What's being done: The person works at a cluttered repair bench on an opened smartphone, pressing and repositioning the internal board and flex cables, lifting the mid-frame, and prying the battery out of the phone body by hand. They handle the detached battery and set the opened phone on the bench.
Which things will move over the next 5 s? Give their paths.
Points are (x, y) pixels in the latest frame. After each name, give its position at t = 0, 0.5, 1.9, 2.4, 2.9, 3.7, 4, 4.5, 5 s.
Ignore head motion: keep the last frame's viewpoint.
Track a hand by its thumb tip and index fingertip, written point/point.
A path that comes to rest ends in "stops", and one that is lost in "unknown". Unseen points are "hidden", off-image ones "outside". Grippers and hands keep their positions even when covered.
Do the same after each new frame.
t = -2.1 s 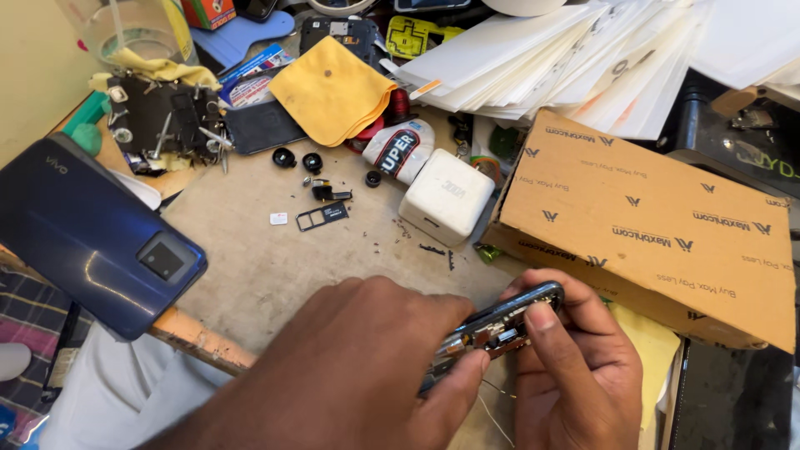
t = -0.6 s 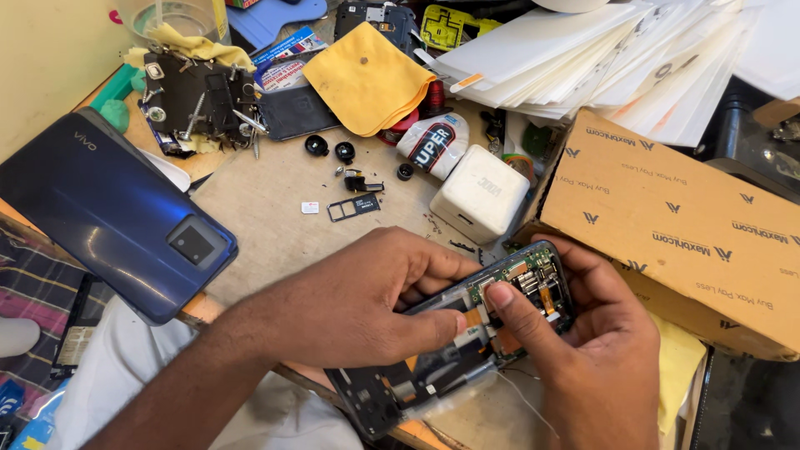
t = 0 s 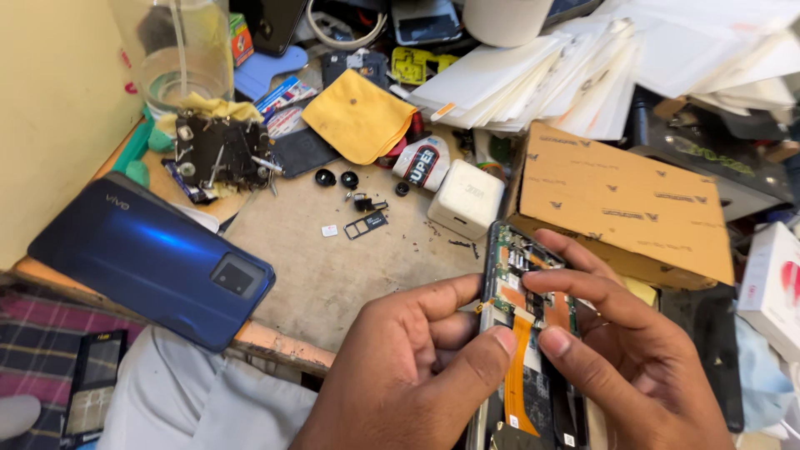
opened smartphone with exposed circuit board: (531, 356) (500, 360) (475, 346) (491, 362) (485, 363) (470, 367) (478, 365) (470, 344) (476, 344)
left hand: (506, 341)/(532, 293) (451, 329)/(451, 272) (451, 320)/(464, 289) (456, 329)/(470, 309) (455, 333)/(465, 323) (430, 304)/(439, 291) (437, 306)/(450, 289) (423, 317)/(433, 277) (438, 308)/(442, 288)
right hand: (553, 342)/(534, 290) (519, 338)/(485, 292) (493, 336)/(528, 248) (490, 350)/(538, 264) (481, 338)/(519, 278) (449, 355)/(473, 282) (459, 354)/(482, 281) (518, 326)/(521, 277) (449, 326)/(478, 261)

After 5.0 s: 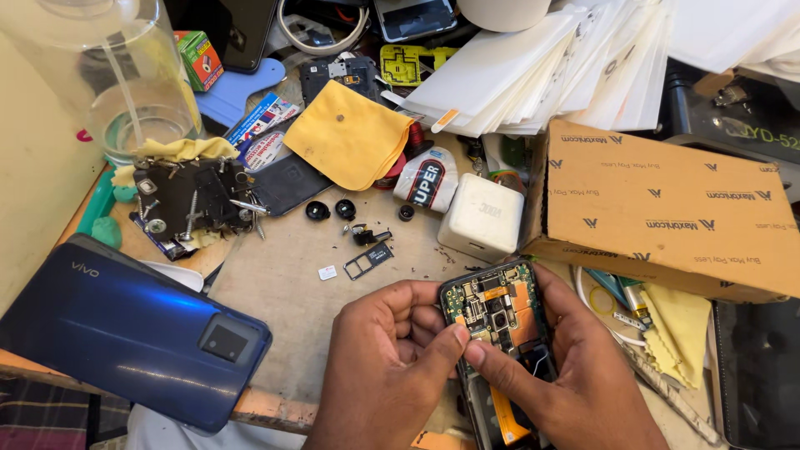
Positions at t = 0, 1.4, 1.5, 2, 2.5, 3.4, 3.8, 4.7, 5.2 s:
opened smartphone with exposed circuit board: (506, 369) (511, 371) (509, 372) (503, 370) (502, 372) (499, 373) (498, 376) (524, 388) (487, 356)
left hand: (460, 334)/(462, 308) (456, 320)/(479, 309) (456, 318)/(476, 306) (459, 325)/(474, 317) (452, 309)/(475, 315) (452, 305)/(473, 297) (469, 345)/(472, 300) (447, 304)/(414, 242) (479, 339)/(439, 248)
right hand: (475, 350)/(499, 271) (475, 351)/(494, 263) (483, 350)/(502, 265) (469, 350)/(491, 271) (469, 348)/(493, 273) (513, 344)/(509, 271) (506, 344)/(500, 281) (590, 302)/(518, 272) (498, 335)/(504, 261)

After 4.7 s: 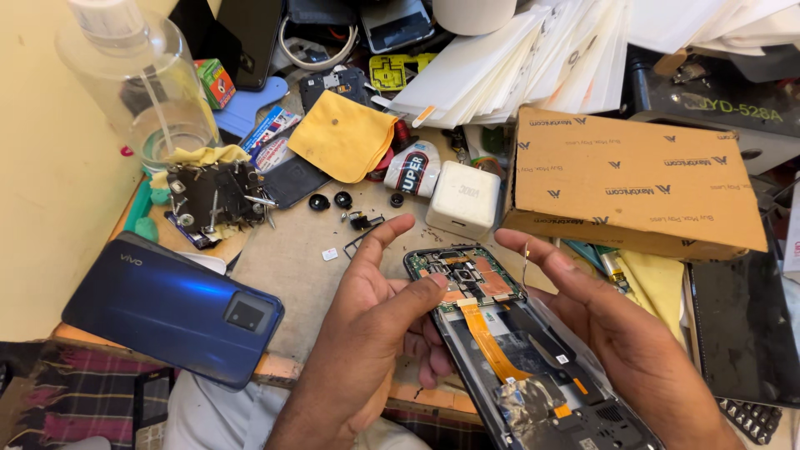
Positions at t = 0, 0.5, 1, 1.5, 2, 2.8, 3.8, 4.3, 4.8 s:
opened smartphone with exposed circuit board: (512, 350) (480, 325) (491, 327) (509, 330) (523, 331) (502, 335) (494, 342) (494, 350) (494, 350)
left hand: (438, 276)/(411, 228) (467, 305)/(431, 231) (461, 331)/(458, 259) (489, 347)/(474, 281) (489, 359)/(470, 349) (473, 336)/(469, 311) (475, 302)/(487, 282) (471, 318)/(483, 319) (469, 318)/(482, 315)
right hand: (565, 266)/(505, 248) (489, 306)/(497, 243) (508, 321)/(516, 252) (507, 321)/(536, 239) (514, 319)/(568, 235) (484, 317)/(527, 265) (497, 304)/(512, 269) (480, 296)/(514, 266) (481, 298)/(516, 268)

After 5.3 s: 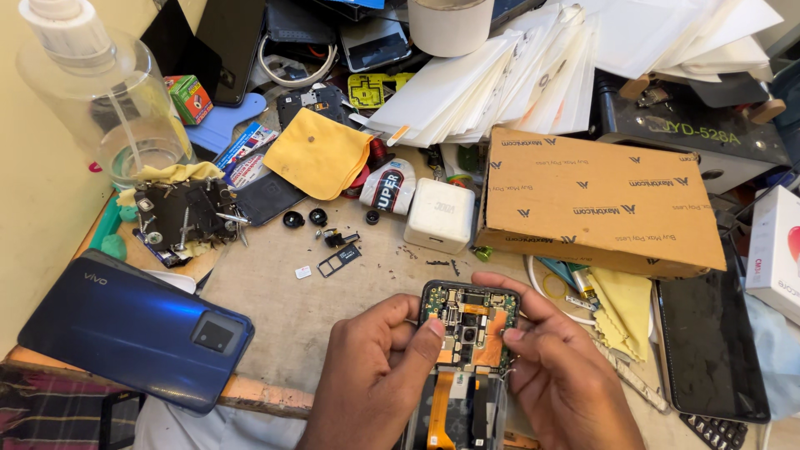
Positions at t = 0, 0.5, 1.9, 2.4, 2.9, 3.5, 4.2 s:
opened smartphone with exposed circuit board: (460, 379) (460, 383) (443, 388) (441, 386) (442, 386) (440, 389) (445, 400)
left hand: (437, 326)/(453, 327) (437, 329)/(454, 334) (412, 337)/(429, 324) (411, 330)/(430, 320) (410, 333)/(431, 317) (407, 344)/(425, 338) (410, 354)/(424, 360)
right hand: (511, 335)/(475, 276) (506, 325)/(481, 301) (518, 343)/(483, 320) (508, 345)/(479, 314) (506, 360)/(473, 317) (482, 363)/(460, 331) (483, 350)/(456, 340)

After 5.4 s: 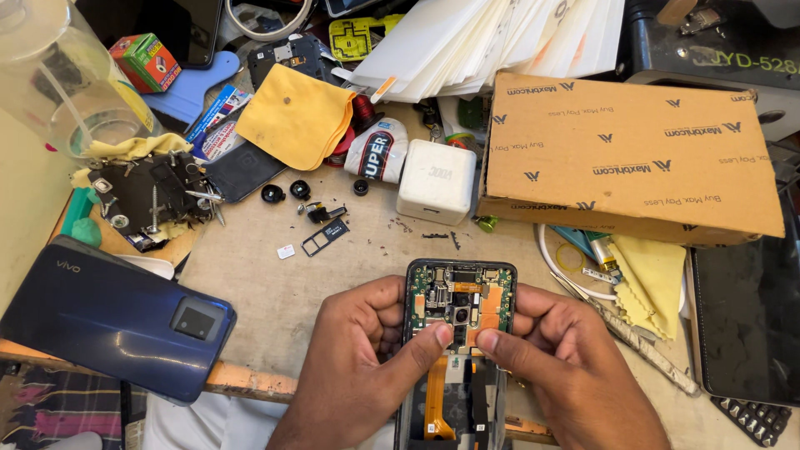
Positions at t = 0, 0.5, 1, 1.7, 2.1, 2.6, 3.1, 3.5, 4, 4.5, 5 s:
opened smartphone with exposed circuit board: (456, 363) (464, 351) (467, 354) (480, 358) (485, 360) (481, 357) (447, 305) (461, 305) (481, 339) (504, 396) (477, 354)
left hand: (447, 331)/(454, 302) (433, 309)/(459, 294) (445, 312)/(469, 296) (441, 308)/(464, 323) (446, 301)/(460, 333) (443, 295)/(457, 325) (365, 300)/(402, 291) (382, 347)/(370, 313) (439, 383)/(425, 287) (436, 359)/(439, 342) (429, 406)/(426, 295)
right hand: (482, 339)/(471, 297) (507, 296)/(514, 289) (499, 325)/(490, 284) (458, 331)/(492, 247) (463, 339)/(480, 253) (460, 330)/(489, 252) (477, 389)/(520, 270) (496, 377)/(516, 267) (552, 384)/(544, 317) (607, 429)/(597, 398) (524, 401)/(542, 329)

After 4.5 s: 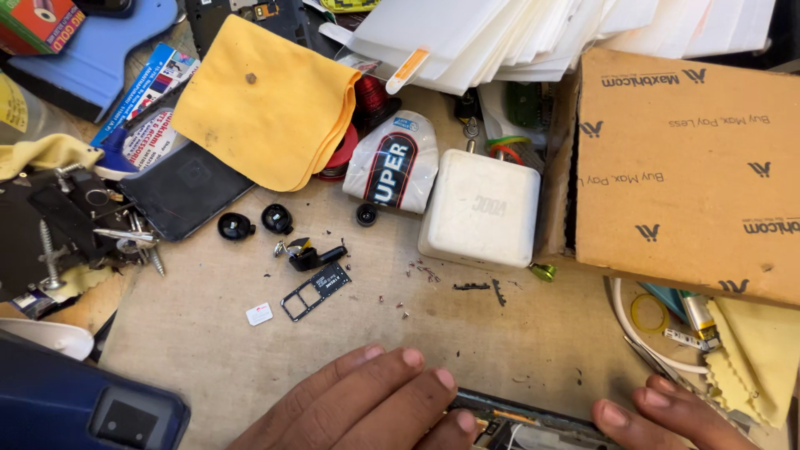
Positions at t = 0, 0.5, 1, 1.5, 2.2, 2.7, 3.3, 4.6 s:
opened smartphone with exposed circuit board: (525, 431) (509, 410) (506, 386) (504, 407) (525, 437) outside outside outside
metal tweezers: (656, 363) (656, 363) (656, 363) (711, 383) (632, 436) (642, 443) (633, 447) (648, 393)
left hand: (461, 426)/(470, 415) outside/(451, 347) outside/(454, 337) (436, 400)/(453, 337) (452, 448)/(453, 429) outside/(465, 412) outside/(467, 409) outside/(466, 406)
right hand: (622, 443)/(616, 413) (555, 449)/(586, 374) (514, 430)/(517, 413) (671, 390)/(677, 351) outside/(642, 414) outside/(624, 419) outside/(631, 427) (655, 445)/(604, 406)

